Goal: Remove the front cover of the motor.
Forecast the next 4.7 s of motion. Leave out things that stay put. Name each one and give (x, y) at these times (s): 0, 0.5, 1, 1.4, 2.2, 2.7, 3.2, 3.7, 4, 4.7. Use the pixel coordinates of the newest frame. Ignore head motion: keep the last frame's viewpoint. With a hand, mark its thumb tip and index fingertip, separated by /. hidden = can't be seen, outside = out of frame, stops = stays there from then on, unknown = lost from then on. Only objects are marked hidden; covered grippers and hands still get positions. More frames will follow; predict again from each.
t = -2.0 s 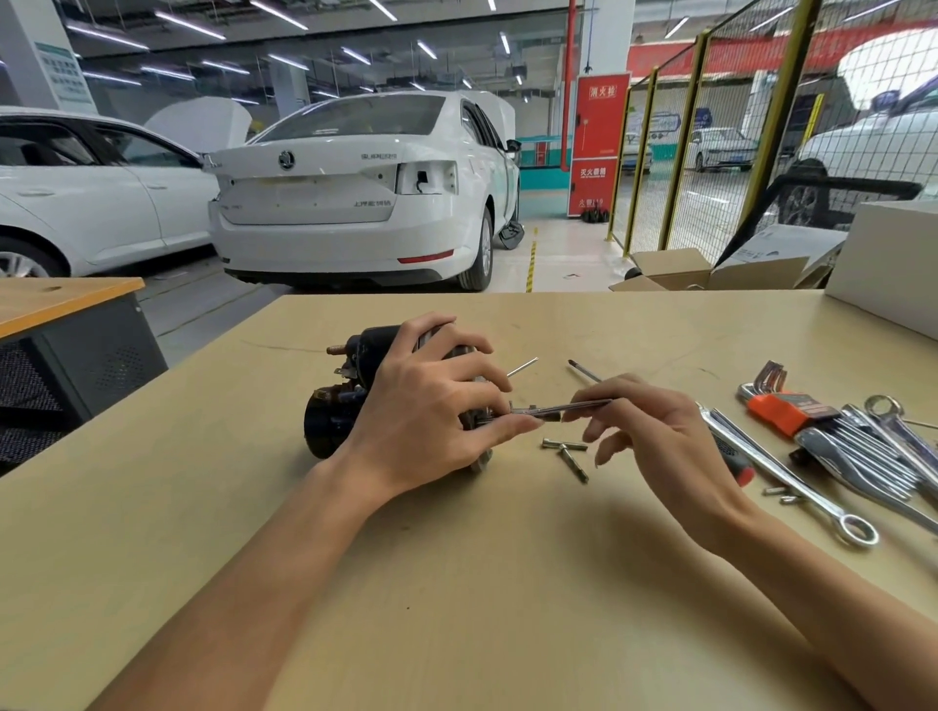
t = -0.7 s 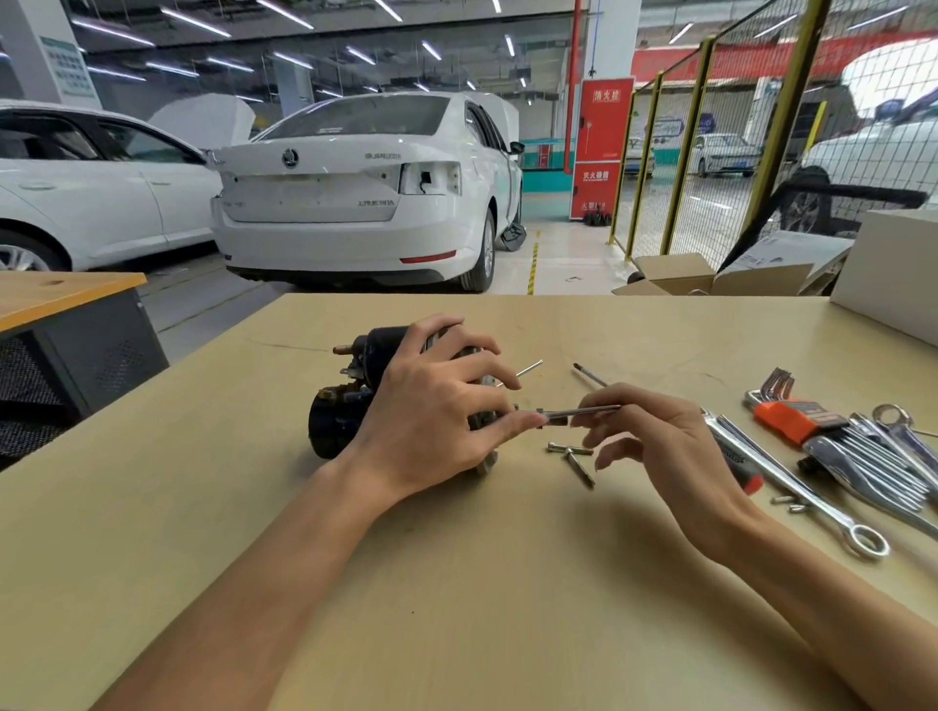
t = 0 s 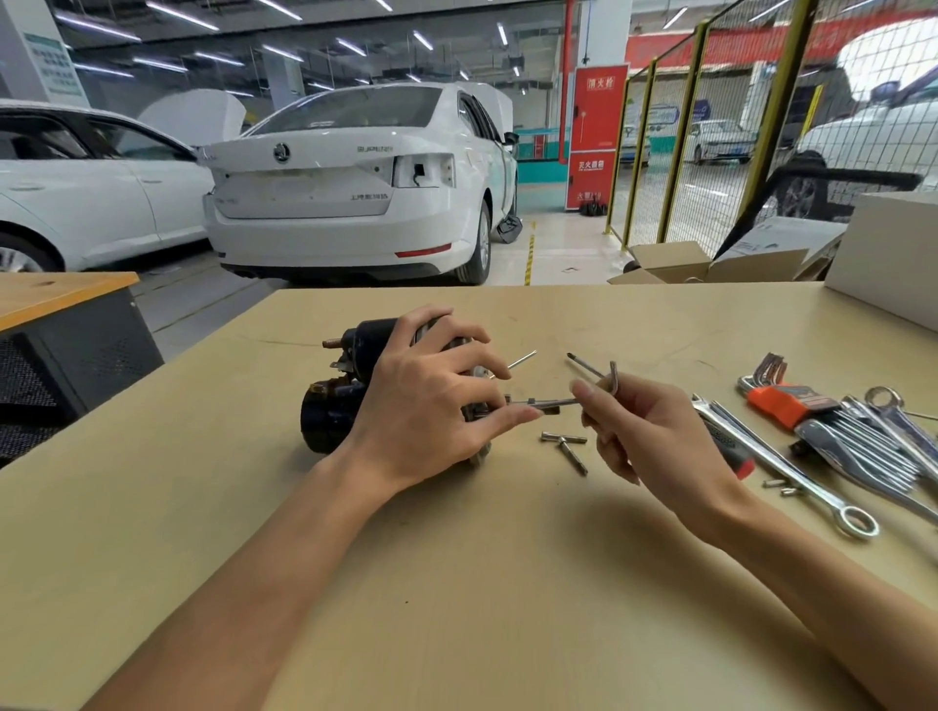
right hand: (574, 378)/(586, 426) (604, 355)/(608, 387) (578, 379)/(591, 437) (577, 375)/(583, 377) (592, 366)/(579, 428) (605, 346)/(578, 394) (608, 410)/(584, 431) (600, 377)/(607, 438) (593, 395)/(601, 433) (598, 373)/(590, 429)

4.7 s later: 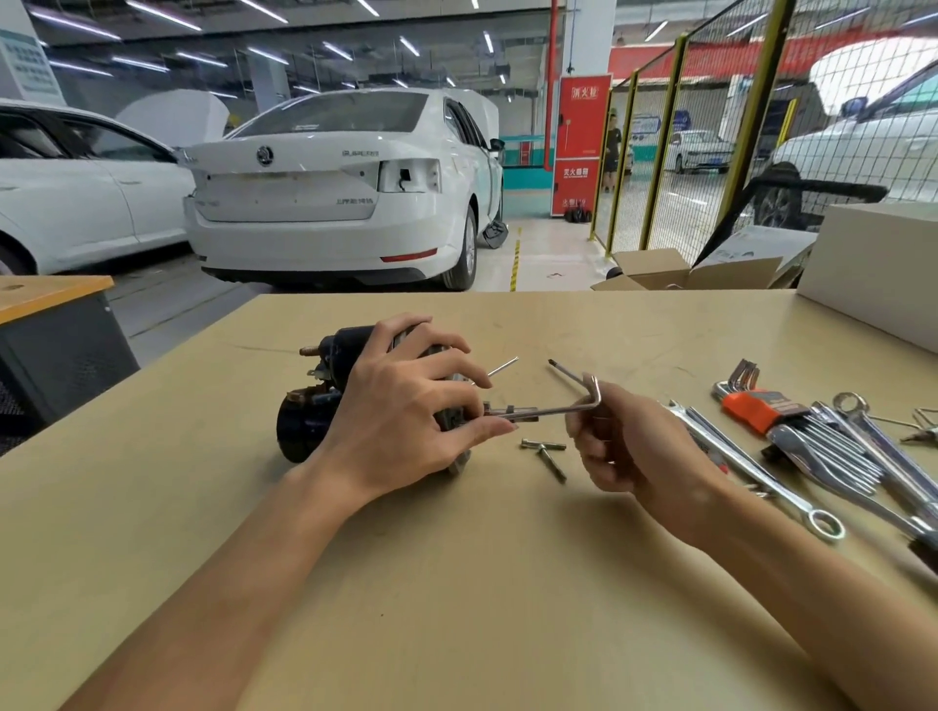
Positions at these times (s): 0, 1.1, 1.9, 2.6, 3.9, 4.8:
right hand: (577, 379)/(568, 436) (588, 423)/(560, 443) (592, 417)/(564, 441) (557, 381)/(582, 434) (565, 386)/(597, 433) (584, 403)/(556, 417)

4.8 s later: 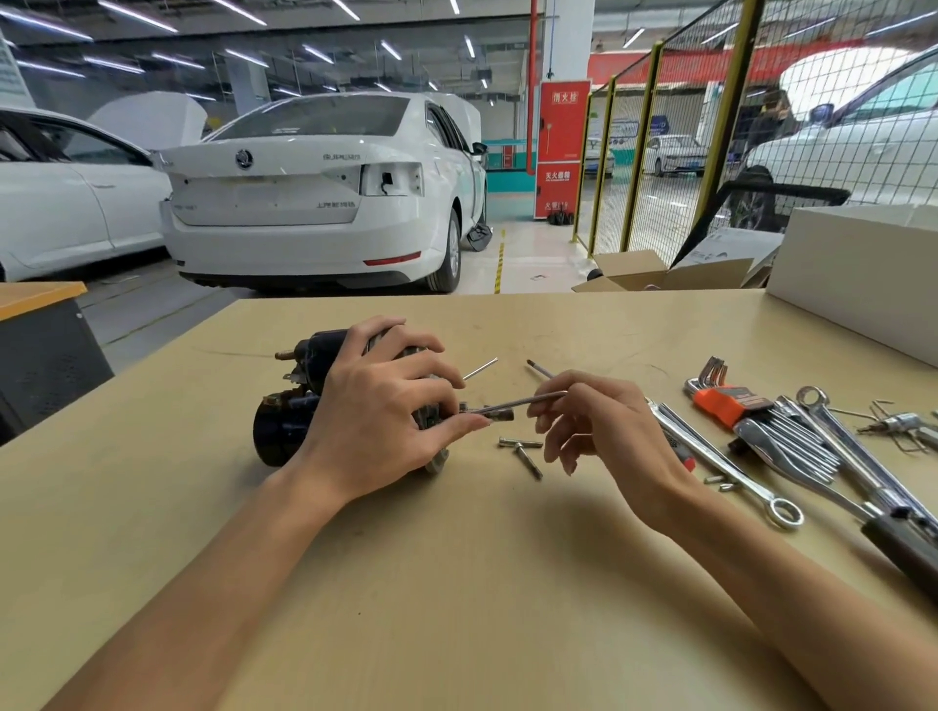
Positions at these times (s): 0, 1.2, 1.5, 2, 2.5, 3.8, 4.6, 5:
right hand: (558, 402)/(528, 416) (522, 394)/(524, 422) (521, 386)/(519, 411) (544, 386)/(584, 439) (527, 385)/(546, 430) (560, 392)/(572, 435) (567, 432)/(532, 437) (556, 387)/(533, 422)

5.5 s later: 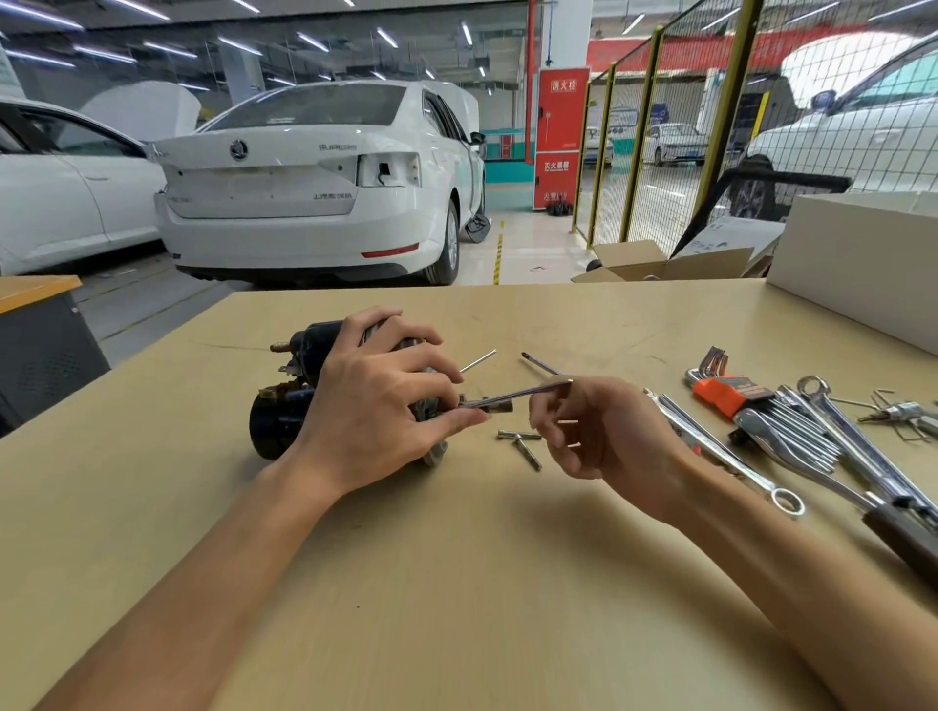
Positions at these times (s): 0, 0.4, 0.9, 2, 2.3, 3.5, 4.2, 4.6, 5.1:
right hand: (559, 417)/(538, 434) (543, 401)/(521, 394) (547, 410)/(575, 429) (540, 365)/(517, 410) (559, 401)/(520, 410) (557, 406)/(525, 406) (536, 386)/(563, 422) (540, 391)/(532, 428) (557, 332)/(546, 423)

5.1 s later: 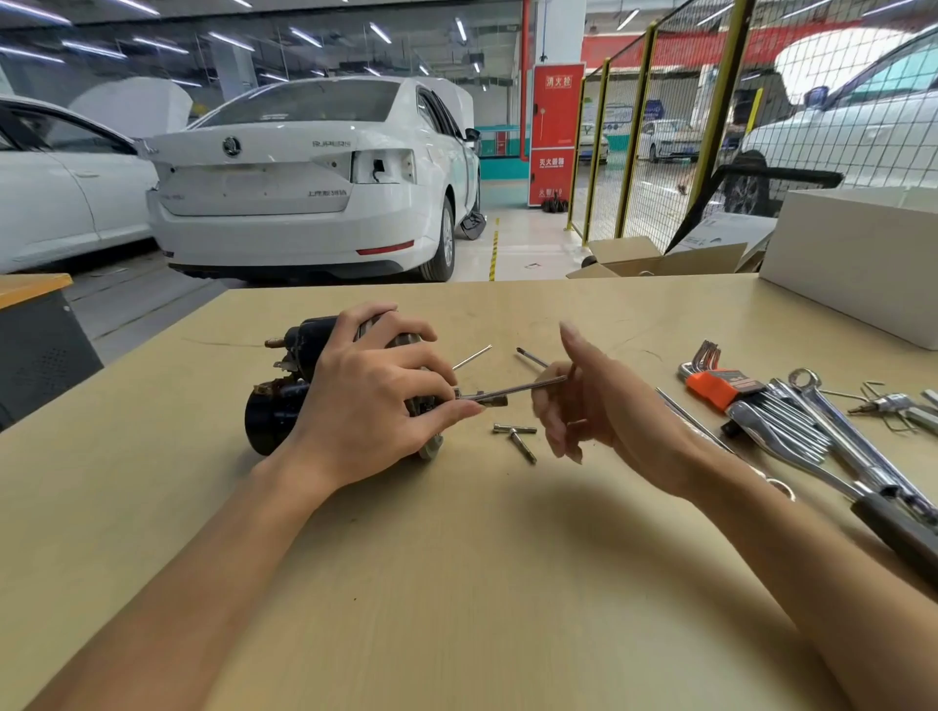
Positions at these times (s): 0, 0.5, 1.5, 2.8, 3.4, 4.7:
right hand: (551, 326)/(541, 416) (560, 403)/(540, 419) (564, 404)/(542, 423) (553, 350)/(564, 411) (550, 387)/(521, 399) (552, 389)/(523, 397)

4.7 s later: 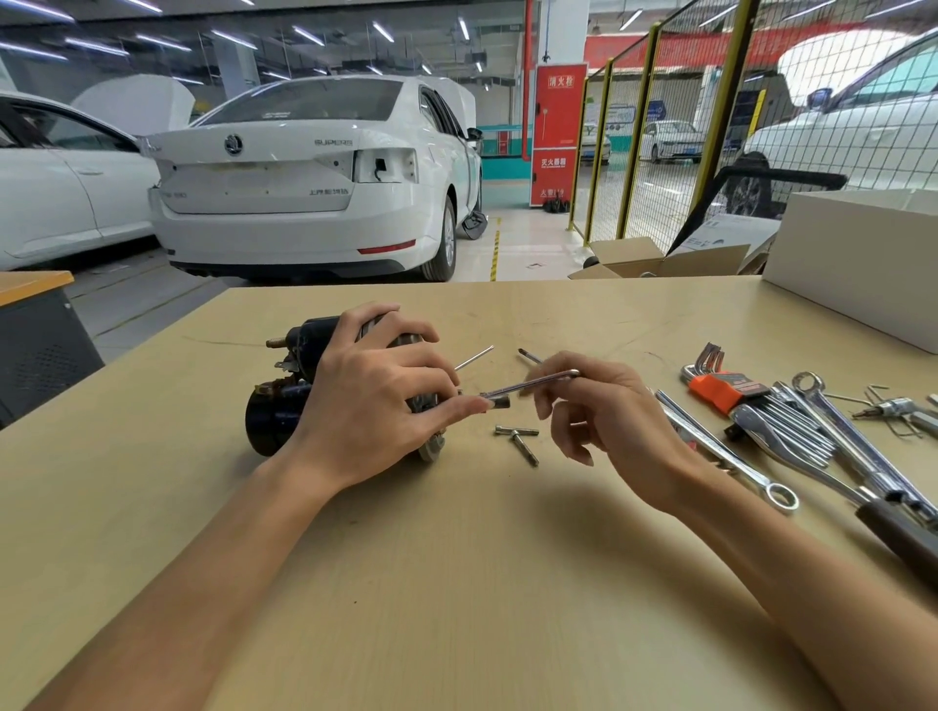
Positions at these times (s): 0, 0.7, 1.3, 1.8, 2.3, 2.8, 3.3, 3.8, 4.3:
right hand: (555, 391)/(526, 399) (565, 388)/(545, 413) (554, 343)/(553, 420) (562, 393)/(534, 407) (561, 339)/(552, 414) (553, 354)/(554, 413) (569, 380)/(536, 407) (558, 375)/(524, 378) (555, 395)/(535, 422)

